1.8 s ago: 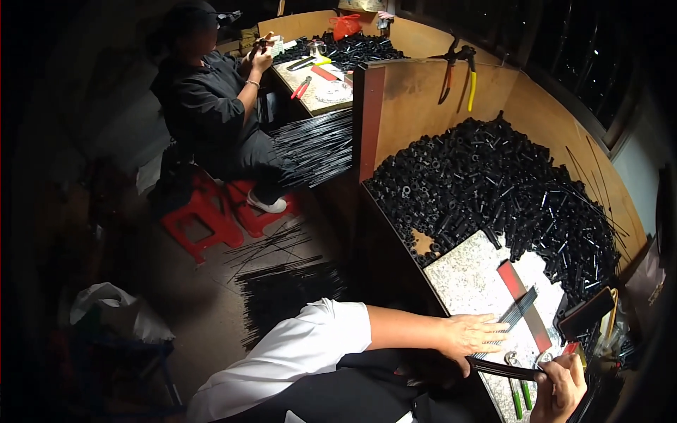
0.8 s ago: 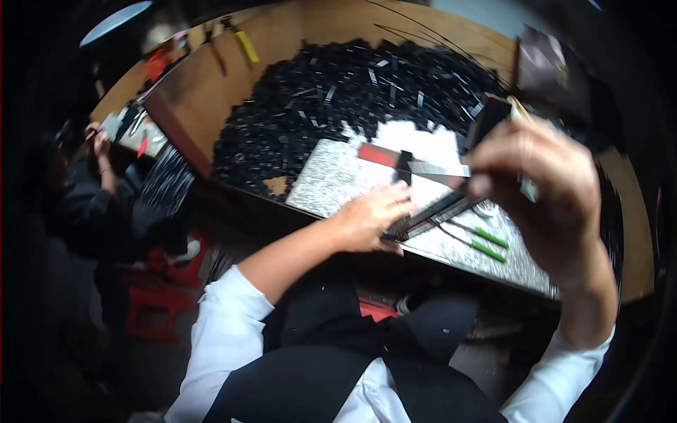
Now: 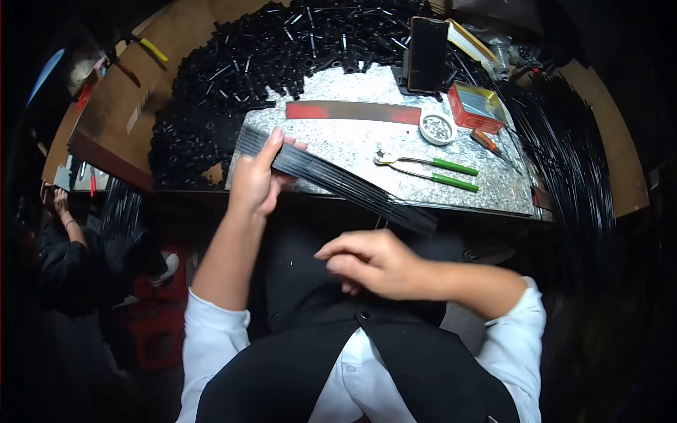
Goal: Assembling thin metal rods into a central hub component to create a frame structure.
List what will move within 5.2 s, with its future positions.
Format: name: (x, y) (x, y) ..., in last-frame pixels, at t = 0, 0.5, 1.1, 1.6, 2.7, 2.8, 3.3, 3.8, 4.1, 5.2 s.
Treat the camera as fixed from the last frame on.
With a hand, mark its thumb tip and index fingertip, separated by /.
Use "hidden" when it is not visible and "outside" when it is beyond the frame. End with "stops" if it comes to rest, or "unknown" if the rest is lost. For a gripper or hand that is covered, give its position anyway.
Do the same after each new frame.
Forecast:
bundle of thin black metal rods: (333, 180) (355, 188) (383, 167) (400, 170) (355, 236) (354, 234) (354, 224) (351, 234) (348, 235) (344, 235)
small black plastic hub: hidden hidden hidden hidden hidden hidden hidden (206, 111) (293, 145) (330, 158)
left hand: (273, 131)/(286, 138) (322, 184)/(350, 186) (339, 148)/(322, 102) (394, 179)/(396, 108) (343, 175)/(348, 164) (331, 162)/(322, 144) (237, 108)/(209, 108) (217, 106)/(214, 102) (284, 141)/(291, 125) (321, 153)/(333, 136)
right hand: (333, 260)/(318, 244) (427, 159)/(400, 163) (356, 207)/(360, 208) (378, 206)/(353, 195) (351, 192)/(345, 193) (356, 189)/(351, 194) (355, 187)/(350, 197) (355, 188)/(350, 199) (354, 182)/(346, 194) (345, 186)/(338, 198)

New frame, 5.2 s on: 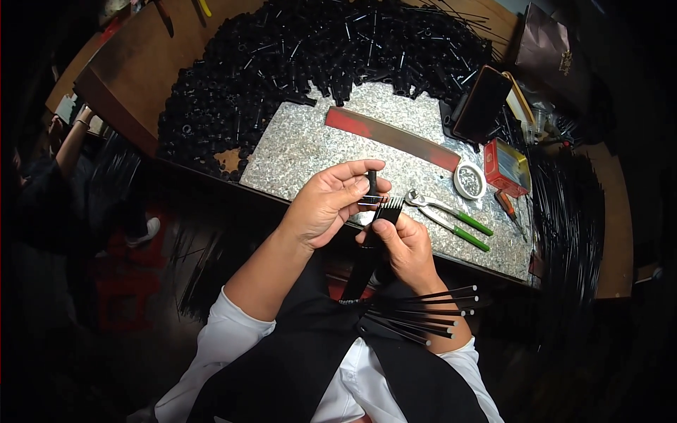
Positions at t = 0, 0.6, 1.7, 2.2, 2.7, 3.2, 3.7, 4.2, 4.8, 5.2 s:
small black plastic hub: (371, 188) (376, 191) (372, 196) (368, 193) (373, 196) (377, 195) (375, 186) (381, 189) (390, 194) (388, 198)
long black plastic runner sleeve: hidden hidden hidden hidden hidden hidden (406, 89) (406, 104) (395, 168) (397, 170)
left hand: (365, 181)/(380, 165) (368, 183)/(384, 167) (368, 212)/(377, 195) (364, 209)/(373, 196) (359, 198)/(384, 198) (364, 198)/(384, 199) (363, 193)/(389, 189) (369, 196)/(393, 192) (377, 201)/(403, 206) (379, 206)/(403, 215)
right hand: (378, 221)/(365, 229) (375, 223)/(365, 226) (368, 229)/(367, 228) (362, 226)/(371, 235) (366, 222)/(374, 236) (383, 238)/(392, 236) (398, 84)/(405, 84) (403, 106)/(404, 86) (393, 176)/(388, 139) (393, 179)/(402, 155)

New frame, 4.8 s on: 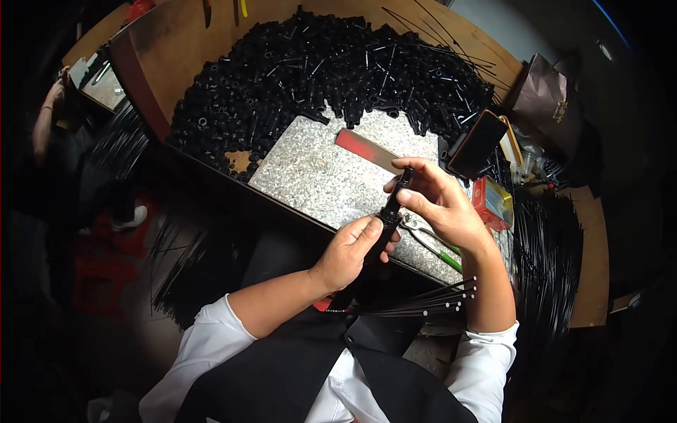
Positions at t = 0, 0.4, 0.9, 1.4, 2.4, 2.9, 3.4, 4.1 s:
bundle of thin black metal rods: (360, 277) (361, 284) (361, 281) (359, 277) (353, 280) (349, 281) (346, 270) (342, 263)
small black plastic hub: (390, 214) (389, 217) (385, 214) (385, 214) (379, 216) (376, 217) (361, 209) (351, 201)
long black plastic runner sleeve: (400, 190) (401, 193) (397, 193) (394, 192) (388, 195) (385, 194) (368, 186) (357, 179)
right hand: (398, 197)/(396, 165) (397, 200)/(406, 180) (389, 200)/(399, 181) (388, 196)/(395, 178) (383, 231)/(383, 219) (380, 228)/(384, 218) (366, 226)/(381, 204) (357, 222)/(351, 234)

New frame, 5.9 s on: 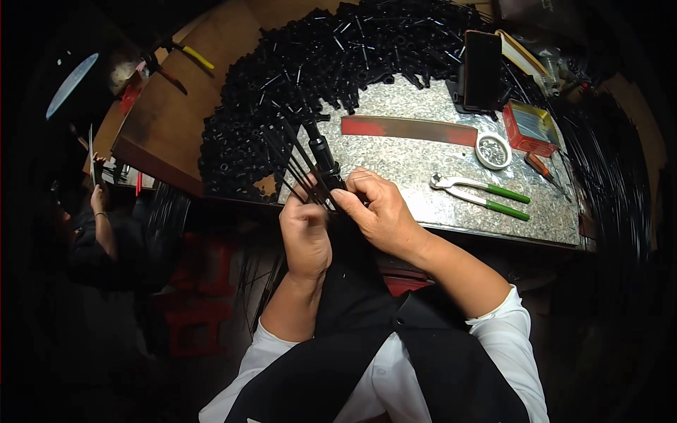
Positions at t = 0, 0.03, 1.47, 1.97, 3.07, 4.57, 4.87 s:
bundle of thin black metal rods: (320, 196) (313, 191) (290, 193) (289, 203) (293, 209) (312, 213) (313, 220)
long black plastic runner sleeve: (322, 154) (319, 155) (287, 179) (283, 186) (256, 189) (307, 204) (314, 213)
green-handled pincers: (479, 196) (479, 196) (479, 196) (479, 196) (479, 191) (410, 208) (402, 236)
left hand: (316, 186)/(319, 173) (324, 188)/(321, 175) (319, 193)/(288, 169) (316, 197)/(305, 187) (307, 198)/(299, 193) (359, 235)/(338, 195) (347, 260)/(353, 221)
right hand: (337, 191)/(356, 199) (335, 193)/(354, 198) (315, 199)/(327, 204) (318, 210)/(329, 209) (465, 215)/(477, 198) (434, 212)/(442, 198) (433, 241)/(443, 234)

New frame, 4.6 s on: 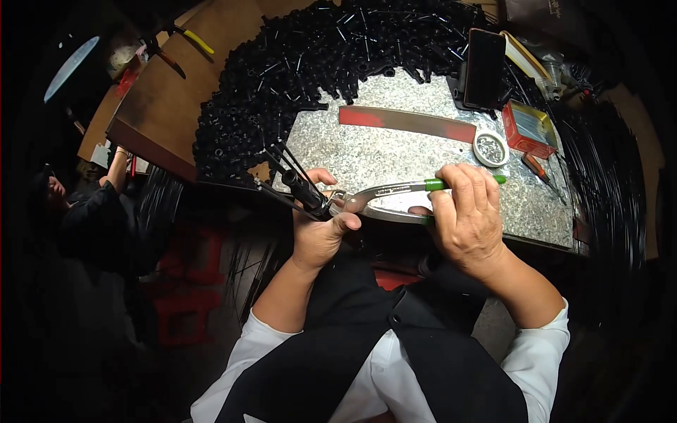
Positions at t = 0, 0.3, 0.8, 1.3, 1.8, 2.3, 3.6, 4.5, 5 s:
bundle of thin black metal rods: (307, 201) (308, 207) (320, 199) (318, 204) (323, 204) (337, 207) (314, 199) (313, 208) (320, 197)
long black plastic runner sleeve: (303, 191) (309, 201) (324, 192) (322, 198) (328, 199) (346, 208) (320, 196) (327, 209) (332, 196)
green-handled pincers: (407, 200) (398, 227) (401, 230) (395, 225) (410, 227) (410, 232) (407, 207) (412, 231) (407, 226)
left hand: (354, 225)/(334, 184) (340, 249)/(348, 211) (367, 236)/(359, 206) (366, 242)/(358, 198) (359, 258)/(354, 187) (387, 249)/(357, 213) (352, 231)/(343, 208) (348, 256)/(368, 210) (344, 251)/(372, 206)
right hand: (431, 205)/(440, 191) (428, 235)/(439, 228) (420, 261)/(414, 229) (420, 250)/(428, 232) (453, 228)/(453, 212) (462, 234)/(457, 219) (461, 200)/(467, 205) (447, 263)/(455, 234) (449, 255)/(452, 231)

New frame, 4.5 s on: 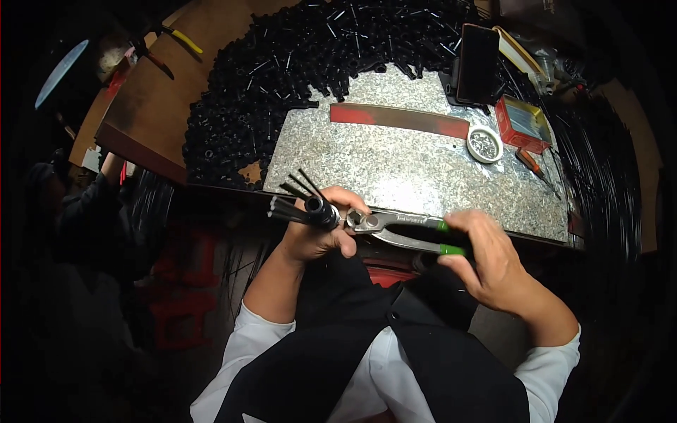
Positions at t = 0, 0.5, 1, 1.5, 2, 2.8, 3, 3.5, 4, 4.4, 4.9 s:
bundle of thin black metal rods: (307, 209) (314, 198) (346, 209) (325, 203) (301, 207) (315, 214) (312, 215) (335, 205) (350, 212) stops
long black plastic runner sleeve: (320, 210) (325, 197) (356, 208) (336, 196) (309, 206) (325, 212) (320, 213) (342, 206) (360, 209) stops
green-handled pincers: (407, 231) (402, 225) (422, 222) (403, 228) (455, 166) (458, 135) (460, 128) (449, 157) (426, 193) (428, 194) (424, 199)
left hand: (343, 258)/(362, 209) (339, 253)/(367, 205) (377, 262)/(381, 207) (361, 239)/(370, 208) (352, 234)/(347, 198) (366, 242)/(352, 195) (363, 240)/(349, 195) (386, 238)/(361, 183) (388, 252)/(365, 187) (387, 251)/(368, 186) (386, 254)/(380, 196)
right hand: (443, 262)/(451, 233) (445, 253)/(448, 230) (462, 238)/(440, 196) (414, 247)/(423, 233) (482, 180)/(482, 172) (482, 151)/(486, 142) (485, 152)/(490, 141) (408, 195)/(404, 198) (383, 229)/(376, 226) (382, 226)/(373, 222) (379, 225)/(372, 221)

